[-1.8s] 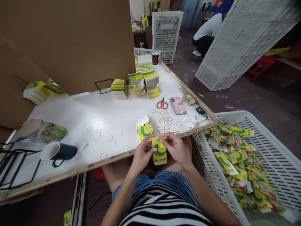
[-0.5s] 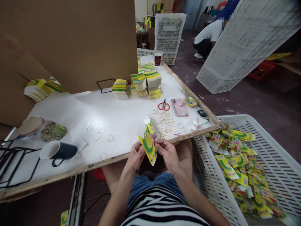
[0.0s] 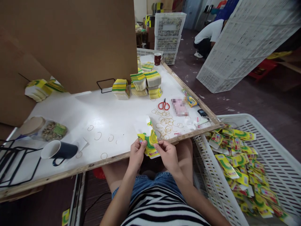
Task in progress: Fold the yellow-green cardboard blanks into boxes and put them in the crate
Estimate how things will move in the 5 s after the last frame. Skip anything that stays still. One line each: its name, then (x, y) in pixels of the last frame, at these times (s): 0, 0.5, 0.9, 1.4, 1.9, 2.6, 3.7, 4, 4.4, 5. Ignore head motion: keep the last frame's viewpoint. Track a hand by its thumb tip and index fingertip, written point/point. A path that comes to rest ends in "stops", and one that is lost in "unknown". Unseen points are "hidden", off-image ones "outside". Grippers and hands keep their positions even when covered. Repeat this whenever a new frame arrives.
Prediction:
yellow-green cardboard box blank: (150, 144) (153, 148) (155, 153) (155, 151) (155, 150) (224, 129) hidden hidden hidden hidden
yellow-green cardboard box blank: hidden (146, 129) (146, 129) (146, 129) (146, 129) (148, 130) (151, 144) (152, 141) (158, 154) (156, 150)
left hand: (147, 141)/(146, 138) (152, 151)/(148, 139) (154, 154)/(150, 138) (154, 151)/(154, 138) (154, 149)/(153, 138) (148, 144)/(148, 133) (149, 142)/(150, 141) (153, 146)/(142, 132) (156, 156)/(151, 138) (156, 151)/(154, 138)
right hand: (154, 145)/(154, 146) (158, 146)/(155, 138) (160, 142)/(157, 135) (159, 146)/(157, 138) (157, 146)/(156, 138) (186, 129)/(189, 126) (154, 145)/(155, 144) (156, 145)/(158, 135) (160, 143)/(158, 147) (159, 146)/(156, 138)

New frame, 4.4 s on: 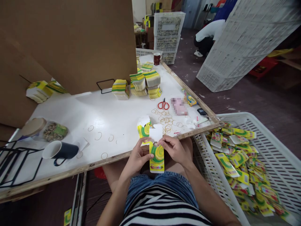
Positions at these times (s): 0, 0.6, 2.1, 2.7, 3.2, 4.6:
yellow-green cardboard box blank: (144, 129) (144, 129) (151, 145) (152, 141) (155, 156) (161, 154)
left hand: (156, 156)/(151, 138) (155, 151)/(154, 138) (146, 144)/(150, 137) (151, 144)/(145, 135) (154, 156)/(152, 145) (159, 150)/(156, 137)
right hand: (159, 142)/(158, 146) (158, 145)/(155, 138) (157, 143)/(158, 140) (155, 146)/(158, 144) (159, 146)/(159, 148) (167, 141)/(165, 139)

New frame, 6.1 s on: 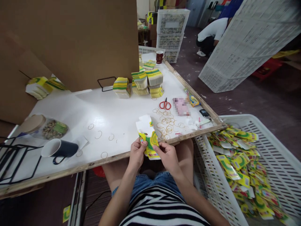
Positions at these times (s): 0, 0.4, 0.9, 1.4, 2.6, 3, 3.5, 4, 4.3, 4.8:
yellow-green cardboard box blank: (150, 143) (154, 143) (158, 153) (157, 151) hidden hidden hidden hidden hidden hidden
yellow-green cardboard box blank: hidden hidden (147, 128) (147, 128) (147, 130) (150, 143) (154, 138) (159, 151) stops
left hand: (148, 141)/(147, 134) (152, 148)/(146, 133) (157, 154)/(152, 137) (156, 151)/(155, 139) (150, 146)/(151, 136) (144, 142)/(150, 136) (152, 142)/(144, 132) (159, 154)/(154, 139) (158, 152)/(155, 140) (157, 151)/(155, 138)
right hand: (153, 146)/(152, 146) (157, 146)/(158, 133) (162, 141)/(161, 135) (160, 146)/(157, 138) (153, 134)/(155, 134) (155, 142)/(156, 139) (157, 143)/(159, 137) (163, 142)/(161, 142) (165, 140)/(159, 140) (159, 145)/(157, 138)

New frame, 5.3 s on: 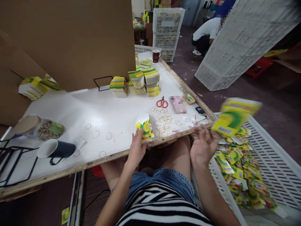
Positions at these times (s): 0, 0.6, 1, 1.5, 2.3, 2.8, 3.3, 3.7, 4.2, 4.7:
yellow-green cardboard box blank: (144, 127) (148, 130) (149, 140) (152, 139) (157, 149) (159, 151) (160, 149) (160, 149) (163, 150) (237, 130)
left hand: (148, 142)/(147, 130) (143, 138)/(142, 129) (146, 146)/(151, 138) (152, 143)/(143, 130) (155, 147)/(154, 137) (158, 148)/(156, 136) (159, 148)/(159, 136) (160, 147)/(158, 136) (162, 147)/(159, 135) (149, 142)/(147, 131)
right hand: (193, 131)/(202, 128) (154, 135)/(156, 130) (153, 142)/(154, 138) (156, 143)/(158, 133) (162, 138)/(157, 137) (159, 141)/(158, 136) (163, 144)/(163, 137) (161, 144)/(162, 137) (167, 140)/(163, 137) (169, 131)/(170, 128)

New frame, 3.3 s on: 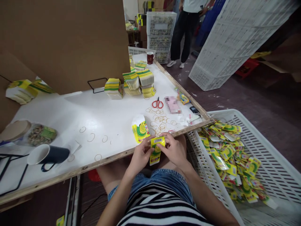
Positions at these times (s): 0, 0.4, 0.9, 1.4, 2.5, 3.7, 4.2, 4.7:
yellow-green cardboard box blank: (156, 149) (156, 149) (159, 151) (228, 128) hidden hidden hidden hidden
yellow-green cardboard box blank: (141, 129) (141, 129) (141, 129) (141, 129) (151, 138) (153, 143) (159, 150) (159, 151)
left hand: (155, 149)/(156, 137) (156, 148)/(154, 136) (158, 148)/(155, 136) (146, 143)/(143, 132) (149, 144)/(152, 141) (150, 141)/(151, 137) (156, 152)/(153, 140) (156, 150)/(154, 139)
right hand: (159, 144)/(159, 137) (158, 145)/(158, 137) (162, 140)/(159, 138) (165, 132)/(166, 128) (156, 142)/(158, 141) (157, 141)/(157, 142) (162, 142)/(159, 140) (166, 139)/(160, 141)

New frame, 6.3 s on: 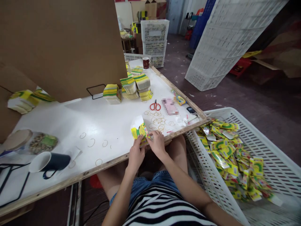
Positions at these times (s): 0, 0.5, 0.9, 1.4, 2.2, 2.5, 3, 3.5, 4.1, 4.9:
yellow-green cardboard box blank: (140, 129) (143, 143) (147, 143) (153, 155) (152, 152) (152, 153) (161, 151) (196, 134) hidden hidden
yellow-green cardboard box blank: hidden hidden hidden (139, 130) (139, 130) (139, 130) (139, 130) (140, 132) (143, 131) (146, 139)
left hand: (145, 146)/(145, 136) (138, 143)/(145, 138) (145, 141)/(143, 139) (152, 154)/(148, 145) (151, 151)/(151, 140) (152, 150)/(149, 140) (157, 148)/(155, 138) (145, 145)/(143, 135) (139, 140)/(134, 132) (146, 144)/(137, 132)
right hand: (147, 137)/(147, 135) (149, 145)/(150, 142) (150, 145)/(152, 147) (156, 145)/(154, 145) (156, 147)/(152, 140) (153, 148)/(151, 141) (166, 141)/(166, 138) (150, 135)/(150, 133) (151, 135)/(151, 133) (150, 145)/(153, 134)

